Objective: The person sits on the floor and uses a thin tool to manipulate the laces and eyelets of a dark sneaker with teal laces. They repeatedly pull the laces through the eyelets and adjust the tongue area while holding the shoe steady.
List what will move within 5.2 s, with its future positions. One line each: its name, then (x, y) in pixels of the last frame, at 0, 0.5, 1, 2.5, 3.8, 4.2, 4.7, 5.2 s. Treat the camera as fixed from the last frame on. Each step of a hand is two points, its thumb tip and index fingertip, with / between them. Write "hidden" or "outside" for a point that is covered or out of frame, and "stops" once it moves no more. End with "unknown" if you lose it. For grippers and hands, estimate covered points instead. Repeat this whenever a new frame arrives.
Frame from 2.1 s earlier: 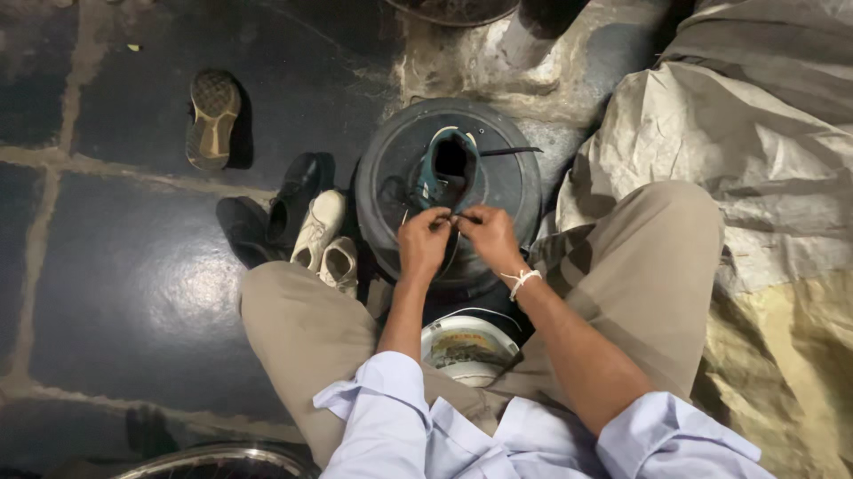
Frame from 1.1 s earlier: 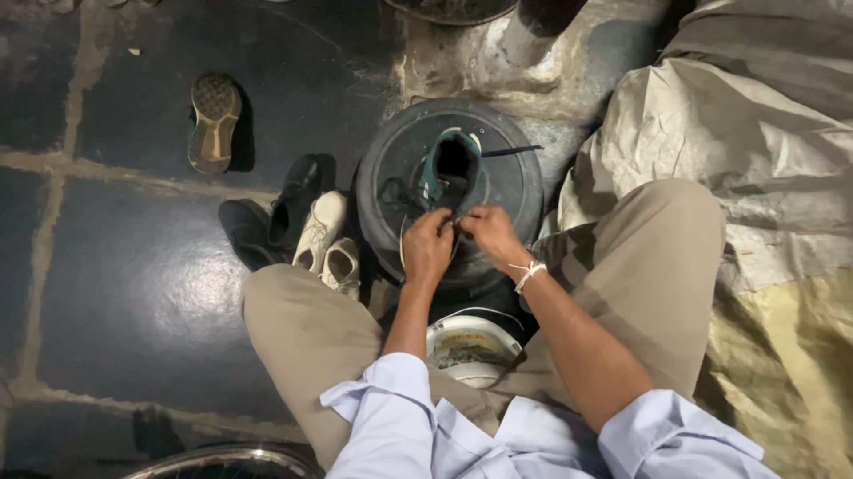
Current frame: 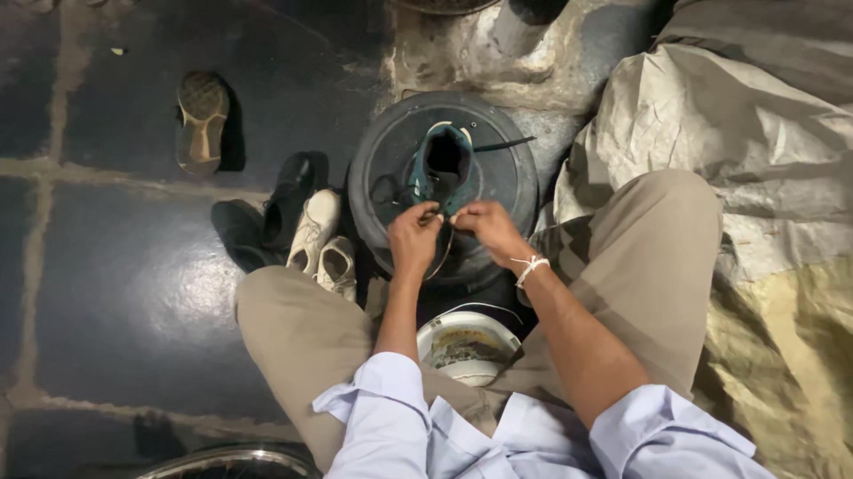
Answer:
dark teal sneaker: (440, 186) (442, 187) (440, 188) (433, 190) (434, 189) (434, 187) (417, 191) (411, 184)
black shoelace: (444, 217) (445, 216) (448, 214) (462, 208) (471, 203) (462, 210) (442, 213) (443, 215)
left hand: (439, 217)/(433, 204) (444, 218)/(439, 203) (442, 211)/(434, 197) (444, 206)/(439, 194) (447, 212)/(442, 199) (448, 218)/(443, 195) (434, 228)/(421, 207) (414, 216)/(406, 208)
right hand: (456, 221)/(454, 222) (457, 220)/(458, 217) (463, 216)/(460, 211) (482, 195)/(481, 192) (506, 196)/(503, 193) (462, 216)/(469, 209) (450, 205)/(448, 208) (455, 222)/(455, 224)

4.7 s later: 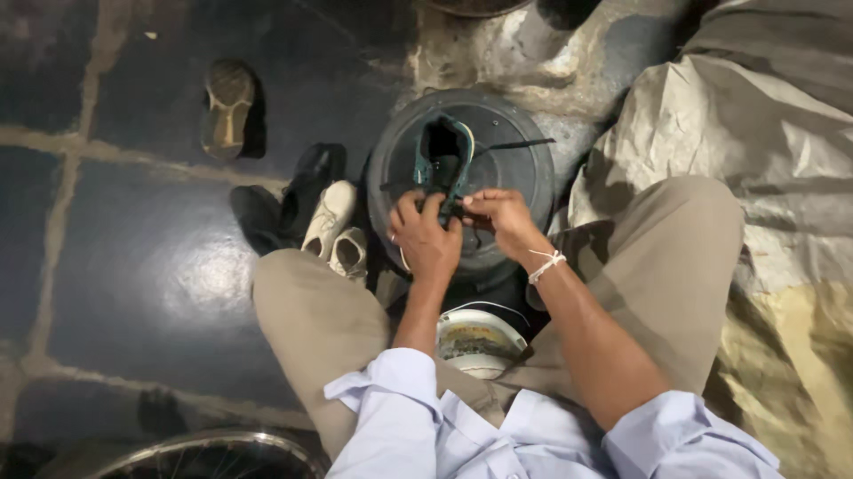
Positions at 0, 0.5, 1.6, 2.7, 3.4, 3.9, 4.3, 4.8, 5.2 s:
dark teal sneaker: (439, 184) (435, 176) (463, 189) (464, 190) (463, 188) (455, 185) (459, 185) (468, 193) (469, 190)
black shoelace: (461, 208) (462, 209) (467, 219) (469, 223) (471, 217) (478, 203) (473, 203) (509, 231) (483, 206)
left hand: (453, 221)/(442, 199) (436, 207)/(427, 198) (457, 228)/(457, 213) (464, 226)/(459, 216) (463, 218)/(456, 210) (452, 203)/(441, 198) (459, 206)/(452, 202) (469, 216)/(461, 209) (468, 216)/(461, 208)
right hand: (470, 200)/(468, 203) (474, 217)/(473, 220) (472, 218)/(473, 217) (474, 223)/(475, 224) (473, 220)/(475, 221) (501, 204)/(497, 206) (473, 203)/(472, 203) (505, 176)/(502, 178) (484, 193)/(485, 205)

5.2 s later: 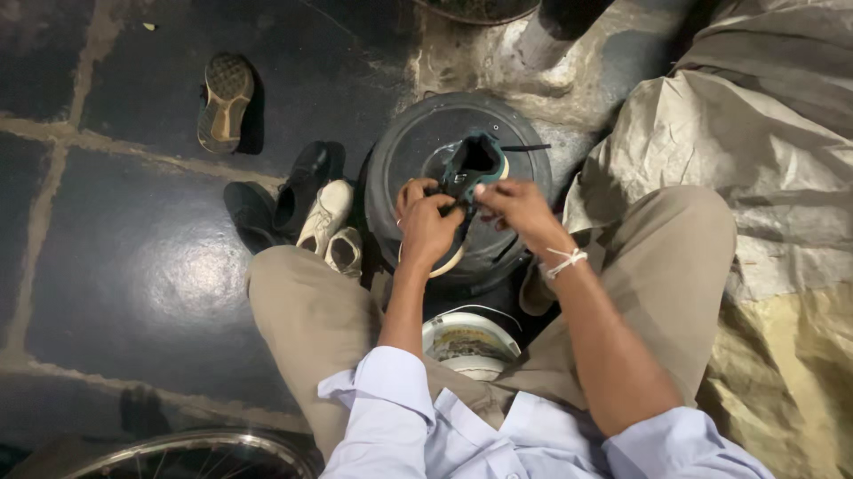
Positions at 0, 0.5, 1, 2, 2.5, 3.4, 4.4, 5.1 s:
black shoelace: (477, 204) (469, 212) (469, 217) (474, 215) (471, 223) (472, 221) (468, 226) (464, 230)
right hand: (479, 191)/(479, 202) (471, 211)/(473, 219) (473, 222)/(471, 225) (485, 226)/(489, 234) (472, 224)/(476, 226) (477, 225)/(474, 226) (476, 220)/(473, 221) (473, 228)/(472, 231)

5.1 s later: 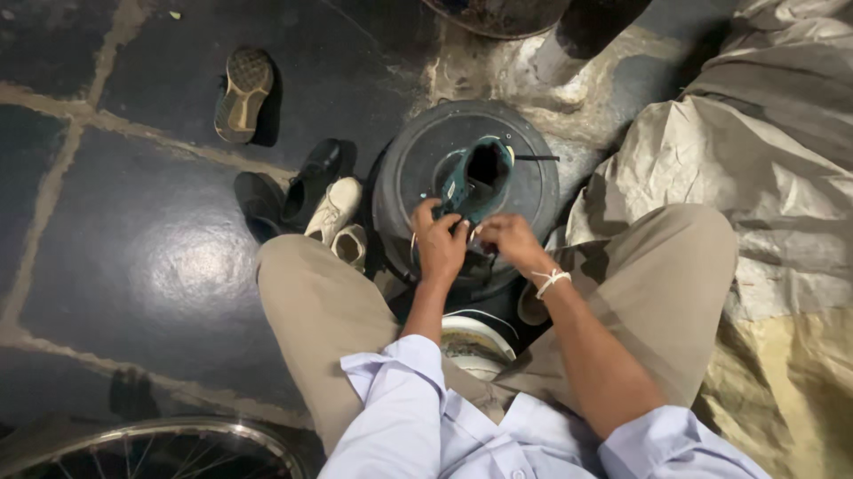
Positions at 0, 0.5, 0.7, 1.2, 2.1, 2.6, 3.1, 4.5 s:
dark teal sneaker: (472, 194) (476, 196) (477, 197) (471, 200) (457, 206) (437, 196) (456, 200) (478, 203)
black shoelace: (476, 232) (476, 231) (477, 232) (474, 230) (463, 182) (463, 182) (463, 182) (477, 220)
left hand: (466, 225)/(459, 219) (469, 230)/(462, 223) (466, 229)/(459, 222) (472, 243)/(438, 206) (434, 214)/(401, 211) (451, 214)/(441, 228) (439, 217)/(428, 209) (468, 206)/(463, 208)
right hand: (480, 234)/(477, 237) (481, 226)/(481, 229) (483, 227)/(484, 235) (483, 226)/(483, 231) (474, 206)/(490, 201) (473, 223)/(471, 192) (474, 222)/(472, 209) (472, 245)/(477, 235)

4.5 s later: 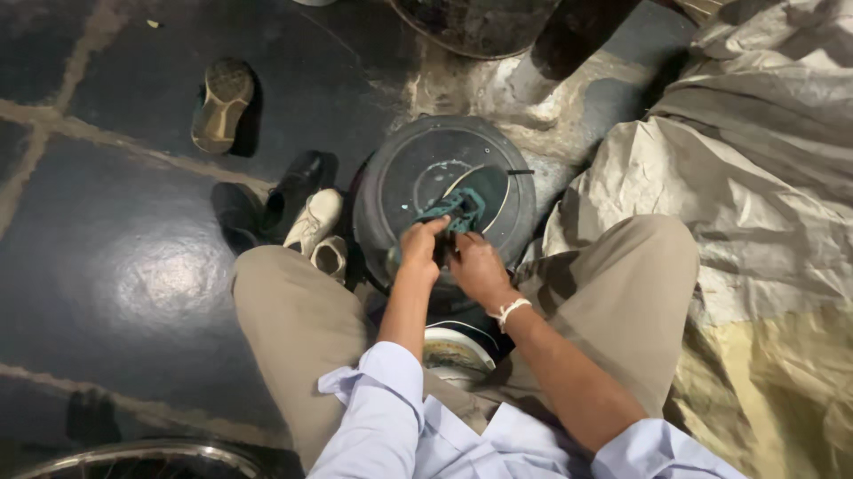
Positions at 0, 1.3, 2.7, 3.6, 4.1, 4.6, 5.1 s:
dark teal sneaker: (457, 213) (449, 227) (480, 174) (472, 181) (464, 190) (467, 181) (472, 184)
black shoelace: (454, 226) (472, 223) (531, 167) (511, 185) (485, 190) (502, 181) (524, 174)
left hand: (447, 216)/(443, 218) (455, 232)/(451, 226) (456, 197)/(456, 184) (449, 207)/(441, 191) (434, 201)/(435, 207) (439, 199)/(433, 194) (460, 197)/(456, 175)
right hand: (452, 253)/(457, 244) (471, 231)/(476, 216) (509, 162)/(502, 145) (504, 162)/(501, 142) (493, 165)/(489, 152) stops

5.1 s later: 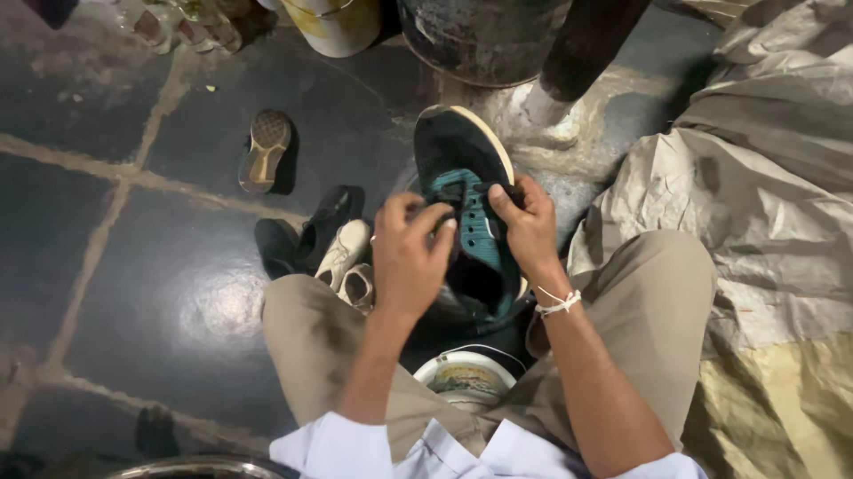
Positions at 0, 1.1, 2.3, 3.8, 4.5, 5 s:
dark teal sneaker: (468, 213) (467, 217) (444, 214) (454, 240) (439, 213) (439, 211)
black shoelace: (446, 208) (448, 218) (439, 214) (449, 232) (425, 205) (423, 197)
left hand: (451, 226)/(447, 206) (447, 237)/(449, 226) (424, 230)/(426, 232) (443, 244)/(443, 254) (409, 225)/(414, 235) (414, 218)/(411, 231)
right hand: (493, 189)/(490, 180) (497, 191)/(493, 177) (455, 234)/(453, 206) (459, 234)/(458, 230) (462, 253)/(478, 188) (474, 249)/(482, 187)

